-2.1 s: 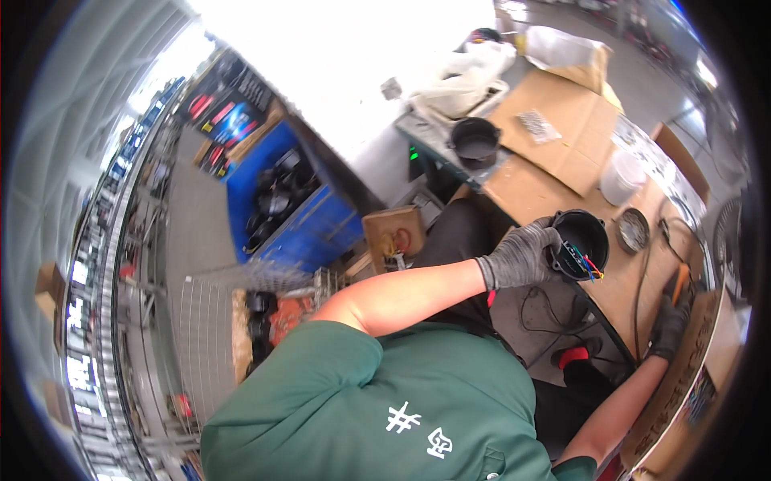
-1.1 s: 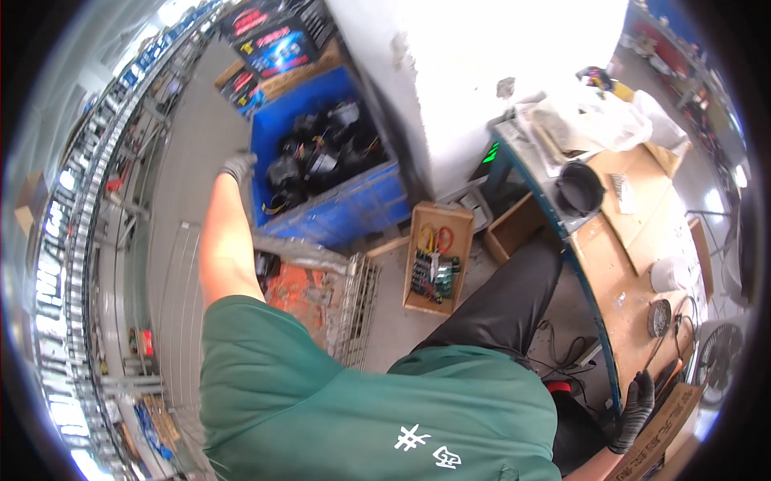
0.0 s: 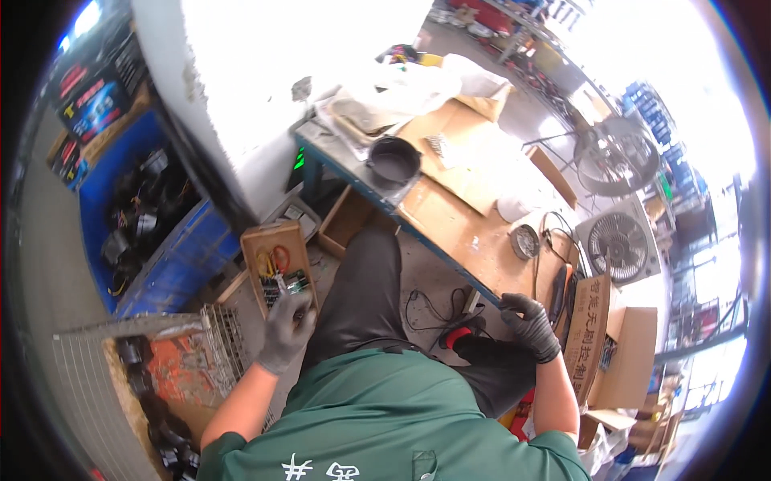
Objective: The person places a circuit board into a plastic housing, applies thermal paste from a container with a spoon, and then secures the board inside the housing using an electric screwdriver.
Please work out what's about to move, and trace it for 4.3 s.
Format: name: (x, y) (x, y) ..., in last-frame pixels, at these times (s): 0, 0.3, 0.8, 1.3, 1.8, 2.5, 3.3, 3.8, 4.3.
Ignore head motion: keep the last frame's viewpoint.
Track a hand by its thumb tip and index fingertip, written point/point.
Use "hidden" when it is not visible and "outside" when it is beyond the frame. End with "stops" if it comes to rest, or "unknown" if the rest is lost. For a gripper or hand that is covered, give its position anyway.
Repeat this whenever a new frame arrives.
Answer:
black round plastic housing: (393, 162) (398, 163) (451, 192) (489, 239) stops
green circuit board with colored wires: hidden hidden hidden hidden hidden hidden (529, 289) (504, 302) (532, 299)
strip of green circuit boards with wires: hidden hidden hidden (616, 349) (594, 358) (620, 364) (487, 282) (467, 286) (400, 190)
left hand: (310, 309)/(305, 294) (377, 200)/(368, 163) (414, 214)/(411, 202) (441, 249)/(448, 236) (436, 248)/(439, 220) (455, 265)/(460, 239) (495, 295)/(490, 276) (483, 287)/(479, 275) (413, 183)/(408, 173)
right hand: (504, 314)/(504, 299) (497, 333)/(495, 321) (615, 371)/(625, 360) (624, 339)/(625, 342) (584, 352)/(581, 356) (634, 360)/(635, 355) (544, 304)/(564, 288) (525, 278)/(508, 277) (556, 286)/(543, 286)

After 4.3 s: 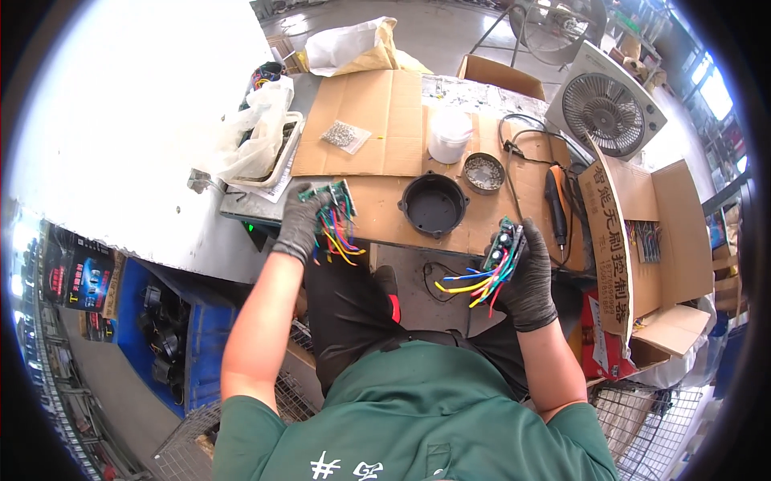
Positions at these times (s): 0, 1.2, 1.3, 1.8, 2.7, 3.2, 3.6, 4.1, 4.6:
green circuit board with colored wires: (502, 249) (484, 249) (492, 232) (495, 238) (488, 254) (487, 262) (490, 242) (476, 260) (445, 267)
strip of green circuit boards with wires: (328, 202) (318, 190) stops
left hand: (328, 193)/(322, 185) (372, 194)/(361, 182) (361, 188)/(349, 170) (475, 265)/(473, 226) (464, 265)/(462, 262) (452, 250)/(451, 247) (458, 269)/(451, 245) (439, 254)/(446, 241) (439, 297)/(451, 240)
right hand: (527, 219)/(509, 227) (504, 217)/(483, 227) (514, 204)/(493, 210) (525, 219)/(500, 208) (483, 274)/(477, 234) (486, 280)/(476, 238) (485, 250)/(483, 218) (478, 265)/(465, 232) (441, 286)/(444, 231)

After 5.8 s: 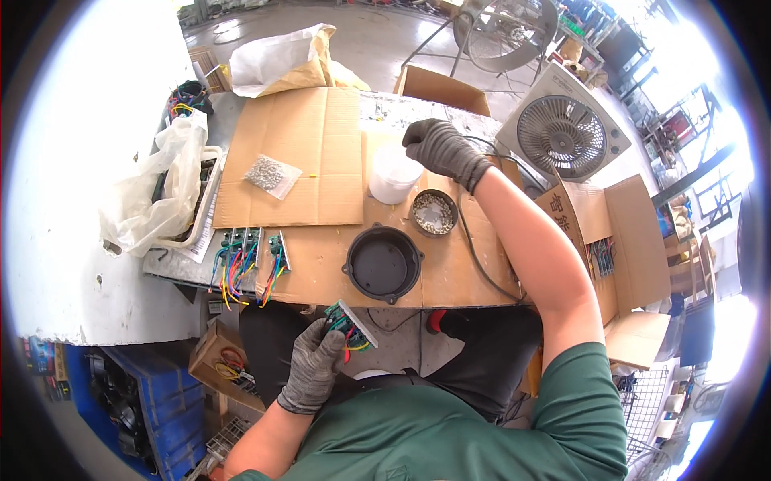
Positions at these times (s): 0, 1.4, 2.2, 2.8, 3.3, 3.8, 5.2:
green circuit board with colored wires: (347, 325) (353, 299) (362, 336) (358, 340) (353, 347) (333, 321) (376, 267)
pink spoon coated in white paste: (406, 150) (432, 241) (408, 306) (402, 333) (411, 200) (415, 165) (429, 168)
left hand: (341, 331)/(344, 329) (341, 307)/(352, 296) (370, 332)/(377, 322) (391, 351)/(379, 320) (350, 345)/(370, 341) (336, 345)/(333, 310) (366, 281)/(376, 257)
right hand: (415, 151)/(415, 151) (479, 229)/(465, 221) (446, 280)/(430, 274) (440, 307)/(428, 298) (457, 209)/(445, 198) (430, 161)/(424, 158) (449, 263)/(432, 269)

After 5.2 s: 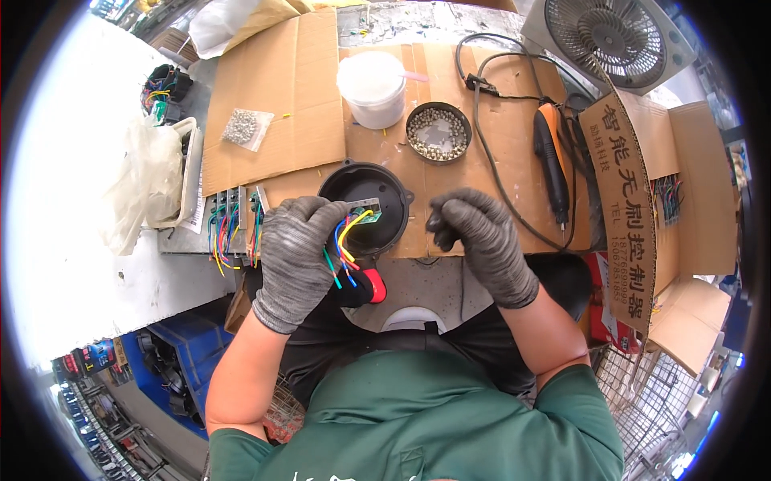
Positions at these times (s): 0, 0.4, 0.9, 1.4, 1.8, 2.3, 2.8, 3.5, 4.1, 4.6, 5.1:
green circuit board with colored wires: (363, 213) (378, 218) (376, 214) (370, 220) (370, 220) (370, 220) (370, 220) (370, 220) (370, 220) (369, 217) (389, 220)
black and orange electric screwdriver: (552, 159) (552, 159) (552, 159) (551, 152) (560, 150) (560, 202) (539, 295) (487, 277) (467, 274) (509, 189) (438, 159)
small silver screw: hidden hidden hidden hidden hidden hidden hidden (376, 315) (361, 303) (379, 207) (354, 184)
left hand: (343, 234)/(347, 205) (358, 229)/(367, 212) (347, 214)/(371, 197) (426, 134)/(427, 133) (423, 136)/(417, 133) (455, 152)/(459, 147) (377, 307)/(378, 293) (369, 319)/(375, 309) (366, 310)/(371, 297) (331, 244)/(337, 204) (359, 236)/(363, 209)
right hand: (450, 206)/(431, 212) (467, 196)/(449, 195) (504, 180)/(493, 171) (546, 160)/(566, 128) (550, 172)/(546, 146) (584, 196)/(534, 174) (517, 326)/(510, 207) (507, 296)/(509, 188) (493, 326)/(512, 200) (538, 203)/(566, 88) (418, 183)/(441, 81)

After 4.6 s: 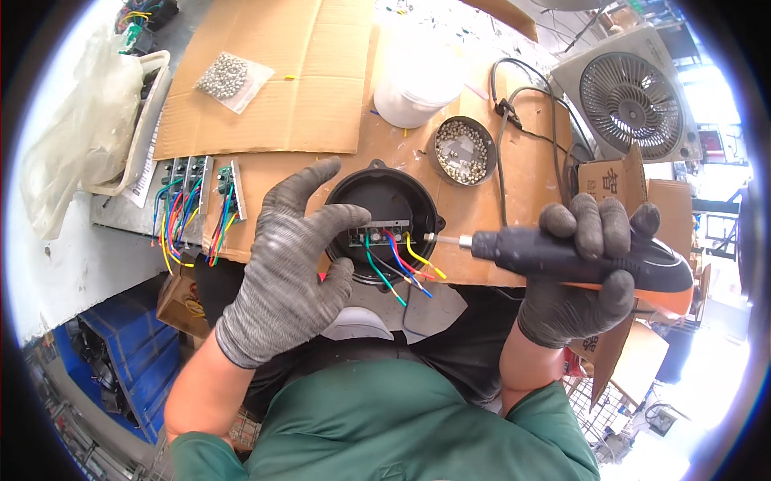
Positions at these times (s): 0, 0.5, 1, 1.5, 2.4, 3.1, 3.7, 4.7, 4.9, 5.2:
black and orange electric screwdriver: (581, 262) (535, 214) (513, 214) (504, 215) (480, 220) (470, 219) (475, 221) (643, 294) (641, 288) (643, 281)
small silver screw: (430, 238) (407, 204) (395, 200) hidden hidden hidden hidden hidden hidden hidden
left hand: (336, 261)/(358, 215) (361, 250)/(372, 220) (361, 249)/(367, 225) (361, 250)/(365, 226) (364, 246)/(366, 225) (367, 246)/(367, 224) (366, 245)/(367, 224) (457, 163)/(477, 154) (450, 158)/(445, 154) (430, 152)/(421, 149)
right hand: (621, 294)/(656, 201) (510, 236)/(560, 134) (471, 263)/(530, 150) (464, 257)/(520, 150) (422, 267)/(461, 161) (422, 254)/(456, 163) (418, 251)/(450, 160) (611, 303)/(642, 220) (598, 291)/(613, 214) (598, 277)/(606, 209)

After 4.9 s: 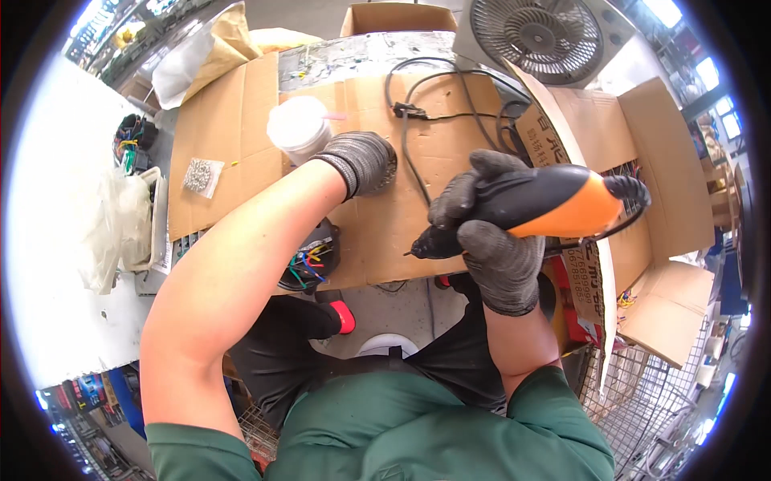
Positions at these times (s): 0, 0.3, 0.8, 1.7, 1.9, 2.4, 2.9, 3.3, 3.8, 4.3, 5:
black and orange electric screwdriver: (524, 208) (538, 196) (534, 181) (461, 286) (435, 284) (329, 294) (288, 235) (269, 223) (262, 216) (247, 198) (245, 221)
small silver screw: hidden hidden hidden (339, 331) (329, 333) (273, 331) (248, 264) (240, 251) hidden hidden hidden
left hand: (373, 175)/(372, 172) (364, 176)/(358, 177) (352, 154)/(347, 150) (327, 336)/(334, 316) (319, 339)/(327, 321) (300, 335)/(307, 319) (281, 293)/(248, 247) (307, 272)/(282, 228) stops
right hand: (466, 236)/(476, 147) (472, 221)/(477, 147) (484, 190)/(489, 119) (491, 292)/(466, 168) (474, 291)/(450, 174) (352, 311)/(330, 193) (273, 247)/(290, 125) (271, 255)/(266, 173) (253, 238)/(260, 161) (235, 235)/(242, 178) (237, 254)/(244, 189)

